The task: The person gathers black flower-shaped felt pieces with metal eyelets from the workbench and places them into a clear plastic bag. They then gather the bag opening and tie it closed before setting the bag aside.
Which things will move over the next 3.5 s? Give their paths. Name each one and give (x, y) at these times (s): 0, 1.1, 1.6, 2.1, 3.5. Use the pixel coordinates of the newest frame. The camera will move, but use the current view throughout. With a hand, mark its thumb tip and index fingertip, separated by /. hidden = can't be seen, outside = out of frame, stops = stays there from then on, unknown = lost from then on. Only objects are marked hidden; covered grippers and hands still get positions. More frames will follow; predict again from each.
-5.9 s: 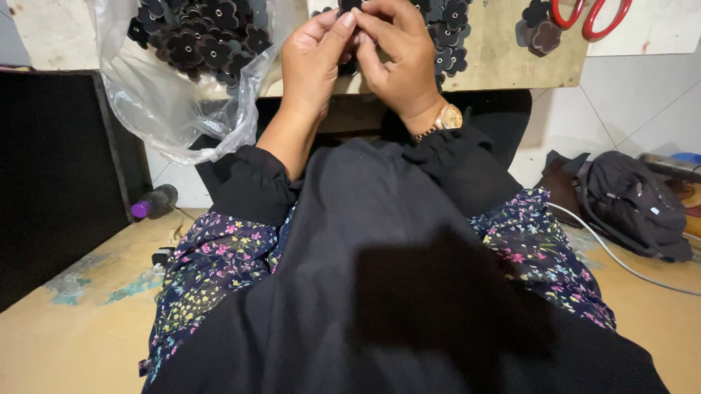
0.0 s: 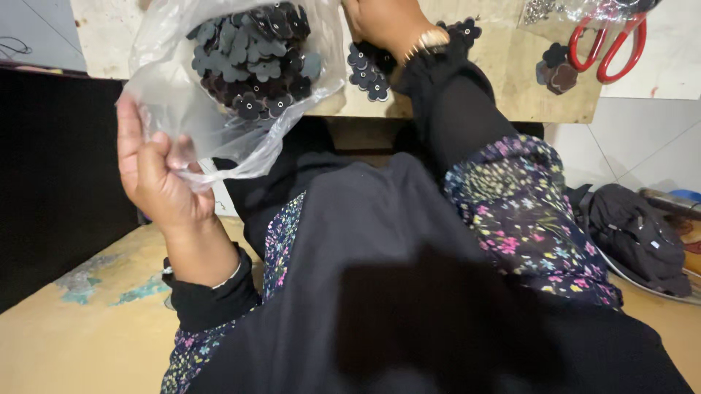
large clear plastic bag of black felt flowers: (239, 79) (271, 80) (278, 89) (269, 89) (258, 73)
bunch of black felt flowers with eyelets: (460, 33) (460, 33) (460, 33) (438, 37) hidden
left hand: (163, 137)/(129, 91) (236, 115)/(202, 55) (249, 118)/(212, 60) (219, 113)/(183, 68) (157, 122)/(131, 71)
right hand: (342, 8)/(348, 8) outside unknown

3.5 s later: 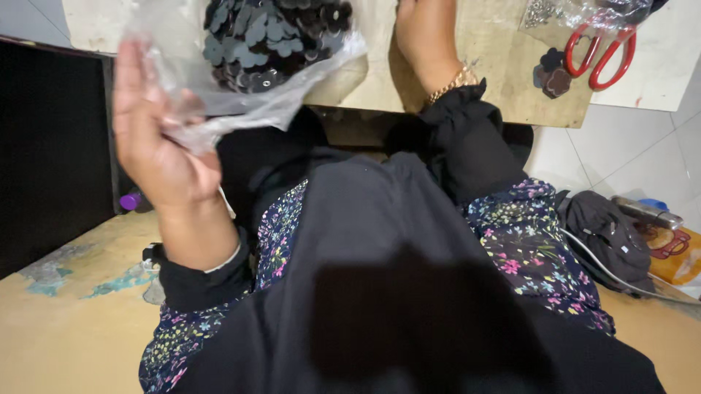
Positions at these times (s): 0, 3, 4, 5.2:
large clear plastic bag of black felt flowers: (263, 57) (279, 72) (434, 118) (355, 125)
left hand: (157, 100)/(129, 45) (269, 155)/(264, 154) (373, 84)/(394, 37) (335, 175)/(328, 174)

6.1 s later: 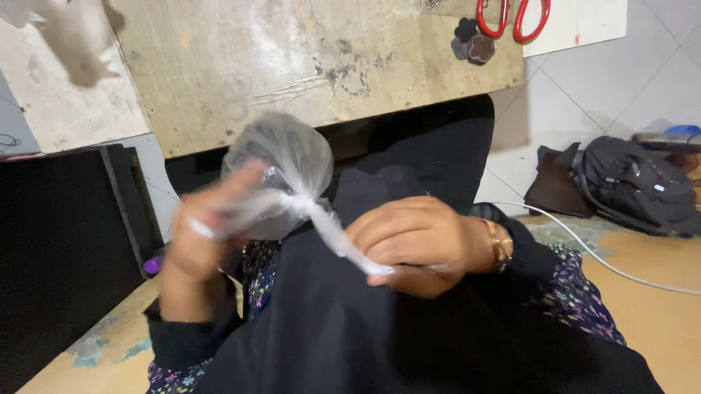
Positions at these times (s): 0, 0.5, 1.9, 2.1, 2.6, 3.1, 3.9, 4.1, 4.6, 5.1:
large clear plastic bag of black felt flowers: (278, 173) (299, 150) outside stops
small clear packet of metal eyelets: outside outside outside (409, 0) (414, 4) (420, 8) (412, 14) (407, 23) (291, 54) (325, 72)
left hand: (218, 199)/(258, 171) (368, 212)/(365, 199) (266, 34)/outside (267, 32)/outside (260, 26)/outside (258, 24)/outside (259, 27)/outside (257, 28)/outside (324, 76)/(279, 20) (315, 76)/(313, 60)
right hand: (371, 275)/(373, 264) (347, 172)/(339, 145) outside outside unknown

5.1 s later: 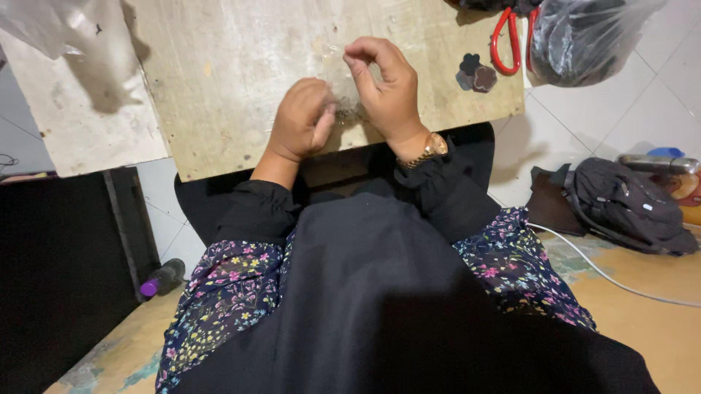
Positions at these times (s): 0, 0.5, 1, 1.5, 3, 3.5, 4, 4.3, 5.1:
small clear packet of metal eyelets: (344, 105) (334, 89) (329, 87) (325, 97) (329, 74) (329, 75) (323, 79) (324, 83) (322, 103)
smaller translucent plastic bag: (46, 24) (46, 24) (46, 24) (46, 24) hidden (103, 75) (59, 47) (141, 49) (333, 144)
left hand: (332, 107)/(331, 94) (327, 96)/(323, 91) (319, 84)/(314, 77) (313, 74)/(299, 63) (147, 22)/(119, 27) (64, 26)/outside outside outside (333, 149)/(338, 120)
right hand: (349, 59)/(350, 50) (343, 69)/(338, 66) (338, 97)/(331, 65) (325, 92)/(319, 69) (335, 72)/(338, 52) (335, 72)/(336, 52) (333, 77)/(333, 59) (334, 85)/(333, 66) (320, 124)/(305, 117)

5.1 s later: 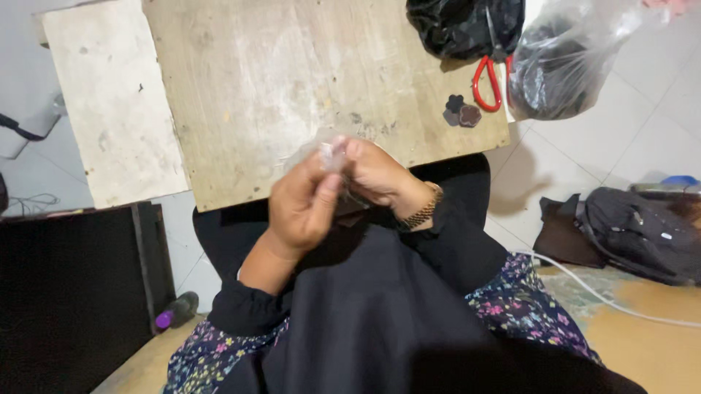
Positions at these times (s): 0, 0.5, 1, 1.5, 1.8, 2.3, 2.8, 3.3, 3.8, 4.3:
small clear packet of metal eyelets: (326, 140) (324, 153) (315, 187) hidden hidden hidden hidden hidden hidden hidden
smaller translucent plastic bag: (329, 166) (315, 152) (310, 179) (320, 185) (335, 201) (320, 199) (322, 190) (320, 181) (306, 187) (300, 164)
left hand: (333, 174)/(336, 150) (277, 164)/(268, 153) (236, 122)/(240, 101) (319, 202)/(309, 145) (325, 208)/(330, 156) (318, 199)/(326, 166) (326, 189)/(319, 159) (314, 175)/(307, 176) (282, 177)/(294, 184) (195, 146)/(237, 149)
right hand: (324, 157)/(312, 152) (334, 178)/(340, 137) (335, 245)/(325, 236) (346, 171)/(334, 165) (334, 174)/(333, 157) (324, 191)/(310, 177) (323, 199)/(319, 184) (332, 189)/(321, 180) (309, 205)/(317, 192) (330, 199)/(338, 188)

